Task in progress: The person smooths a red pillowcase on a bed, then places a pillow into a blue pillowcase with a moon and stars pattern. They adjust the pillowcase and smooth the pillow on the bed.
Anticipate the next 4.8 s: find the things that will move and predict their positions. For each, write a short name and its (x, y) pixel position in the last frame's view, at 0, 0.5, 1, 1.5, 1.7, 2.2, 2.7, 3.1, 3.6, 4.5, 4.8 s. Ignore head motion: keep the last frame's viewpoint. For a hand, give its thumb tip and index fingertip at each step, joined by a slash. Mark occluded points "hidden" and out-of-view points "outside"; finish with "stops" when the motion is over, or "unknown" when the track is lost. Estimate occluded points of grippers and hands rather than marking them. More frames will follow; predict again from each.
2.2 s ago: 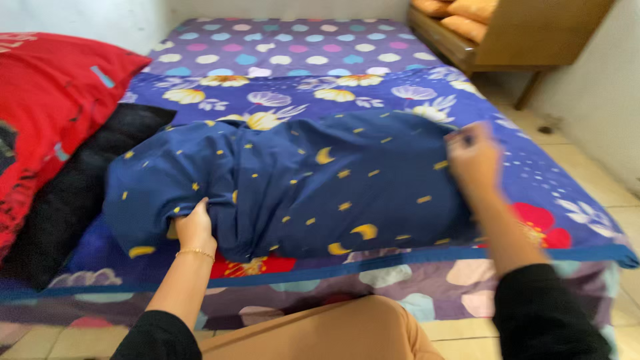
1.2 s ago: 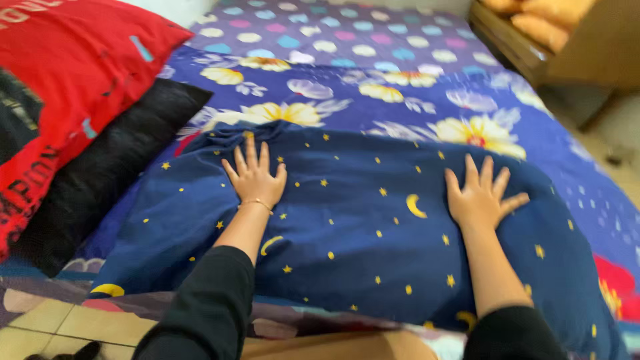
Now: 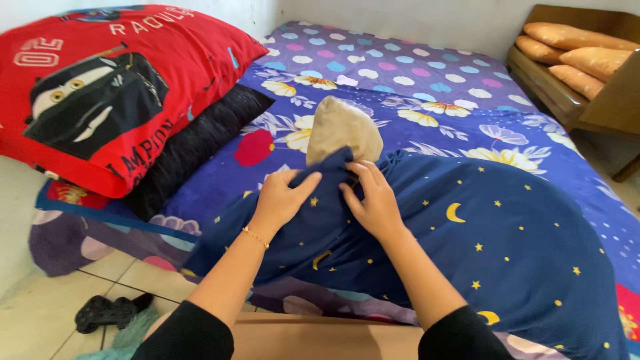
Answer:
blue moon and stars pillowcase: (400, 240) (403, 241) (415, 234) (404, 229) (410, 229) (401, 230) (396, 224) (396, 222) (403, 227) (391, 216) (374, 219)
beige pillow: (343, 130) (318, 133) hidden hidden hidden hidden hidden hidden hidden hidden hidden
left hand: (315, 178)/(311, 182) (314, 132)/(259, 101) (337, 192)/(341, 177) (260, 128)/(288, 137) (226, 148)/(205, 144) (323, 159)/(307, 137) (314, 170)/(301, 146) (310, 177)/(298, 158) (305, 171)/(286, 149) (277, 163)/(247, 156) (275, 163)/(245, 154)
right hand: (344, 188)/(349, 167) (372, 188)/(369, 180) (367, 135)/(368, 125) (383, 183)/(384, 162) (397, 200)/(404, 178) (471, 186)/(492, 171) (465, 191)/(494, 177) (333, 205)/(357, 180) (544, 200)/(572, 193) (501, 187)/(526, 172) (387, 193)/(406, 175)

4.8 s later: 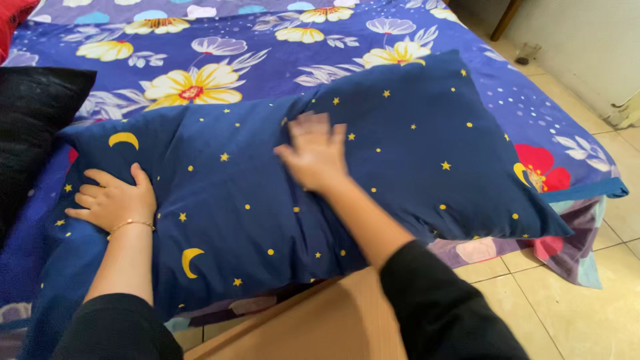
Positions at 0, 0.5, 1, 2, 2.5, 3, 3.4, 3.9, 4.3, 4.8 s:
blue moon and stars pillowcase: (280, 190) (281, 199) (284, 196) (282, 130) (286, 156) (272, 175) (291, 173) (285, 176) (287, 184) (290, 184)
beige pillow: hidden hidden hidden hidden (145, 110) (139, 108) (135, 154) (140, 152) (153, 149) (153, 153)
left hand: (135, 167)/(82, 173) (129, 176)/(82, 183) (131, 174)/(108, 193) outside (41, 226)/(34, 201) outside (174, 144)/(145, 114) (181, 160)/(154, 137) (183, 161)/(152, 137) (189, 163)/(154, 140)
right hand: (283, 155)/(296, 125) (374, 101)/(388, 75) (433, 98)/(477, 102) (518, 81)/(536, 55) outside (369, 131)/(371, 107) (375, 105)/(383, 82) (257, 116)/(265, 86) (195, 93)/(201, 53) (308, 52)/(318, 19)

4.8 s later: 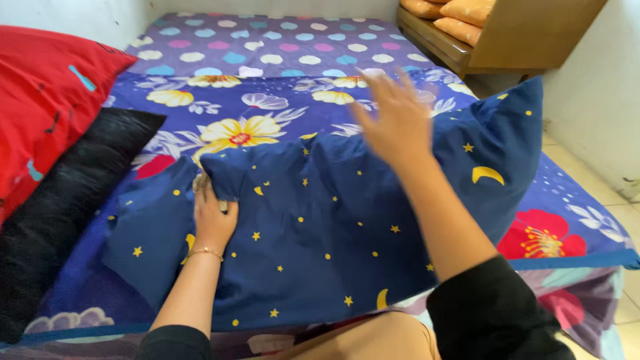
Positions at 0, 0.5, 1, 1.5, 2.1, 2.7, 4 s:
blue moon and stars pillowcase: (320, 225) (317, 222) (322, 218) (318, 125) (326, 216) (310, 234) (320, 239)
beige pillow: (200, 183) (199, 182) (208, 187) (121, 39) (173, 276) (166, 248) (164, 236)
left hand: (233, 196)/(207, 172) (230, 198)/(208, 174) (236, 212)/(215, 183) (103, 54)/(93, 54) (195, 162)/(182, 149) (256, 229)/(241, 216) (272, 188)/(245, 163)
right hand: (359, 113)/(370, 87) (460, 101)/(474, 80) (472, 179)/(487, 157) (584, 78)/(623, 46) (507, 136)/(503, 136) (393, 174)/(400, 164) (404, 190)/(415, 173)

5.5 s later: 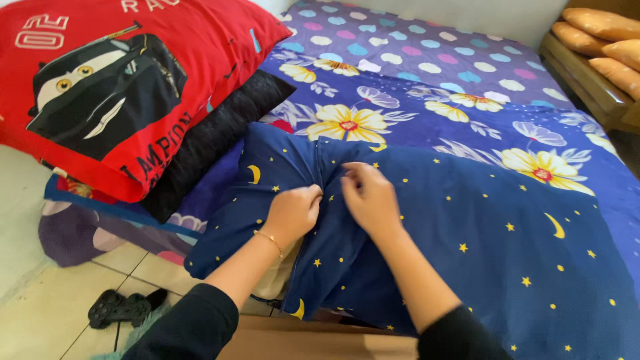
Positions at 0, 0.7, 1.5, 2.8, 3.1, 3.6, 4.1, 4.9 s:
blue moon and stars pillowcase: (410, 240) (399, 245) (401, 240) (408, 237) (409, 238) (400, 240) (391, 255) (399, 247)
beige pillow: (277, 275) (270, 274) (261, 265) hidden hidden hidden (310, 171) (303, 167)
left hand: (316, 197)/(316, 194) (304, 200)/(309, 190) (287, 185)/(286, 186) (285, 209)/(295, 191) (309, 182)/(301, 181) (285, 199)/(280, 182) (384, 194)/(382, 166) (332, 130)/(304, 122)
right hand: (346, 180)/(348, 167) (323, 178)/(324, 175) (274, 220)/(272, 203) (266, 326)/(268, 325) (248, 348)/(254, 343) (412, 181)/(426, 151) (402, 223)/(414, 190) (509, 176)/(526, 163)

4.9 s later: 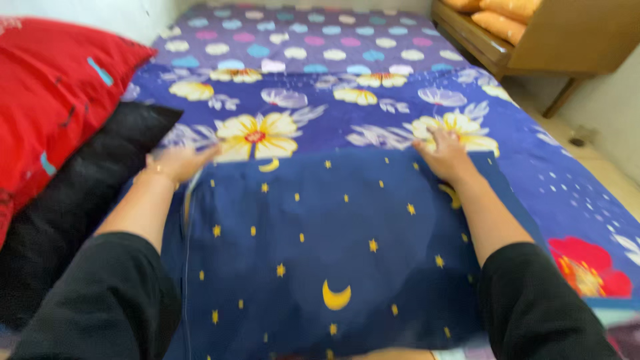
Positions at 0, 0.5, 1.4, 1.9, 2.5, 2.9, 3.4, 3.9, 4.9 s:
blue moon and stars pillowcase: (330, 250) (337, 241) (321, 203) (317, 211) (316, 213) (318, 197) (346, 122) (342, 220) (335, 235)
beige pillow: (189, 203) (195, 220) (176, 240) (178, 244) (181, 248) (180, 204) (181, 144) hidden hidden
left hand: (221, 149)/(193, 147) (236, 174)/(219, 169) (211, 172)/(191, 165) (262, 183)/(237, 167) (164, 185)/(146, 148) (155, 142)/(139, 126) (103, 123)/(82, 108) (193, 196)/(178, 181) (222, 251)/(221, 246)
right hand: (413, 148)/(428, 130) (424, 150)/(446, 143) (419, 141)/(435, 139) (298, 190)/(305, 160) (455, 121)/(474, 104) (511, 115)/(533, 108) unknown

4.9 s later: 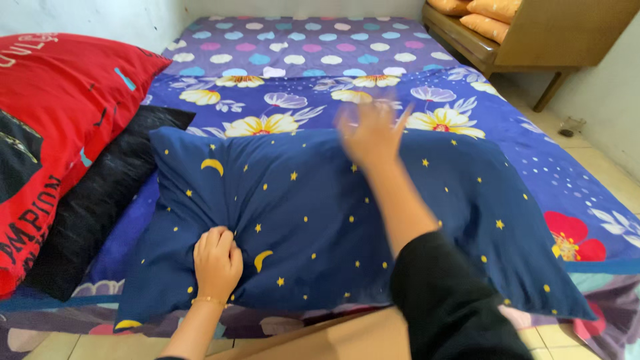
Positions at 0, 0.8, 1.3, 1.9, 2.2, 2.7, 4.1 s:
blue moon and stars pillowcase: (335, 220) (341, 238) (339, 228) (331, 238) (329, 229) (329, 231) (346, 239)
left hand: (234, 241)/(232, 236) (302, 198)/(289, 176) (302, 199)/(288, 175) (302, 199)/(284, 176) (298, 199)/(281, 176) (340, 187)/(326, 165) (295, 193)/(277, 172)
right hand: (344, 119)/(363, 102) (413, 165)/(425, 152) (326, 166)/(337, 141) (441, 154)/(468, 146) (358, 154)/(372, 139) (349, 176)/(360, 158) (306, 170)/(318, 143)

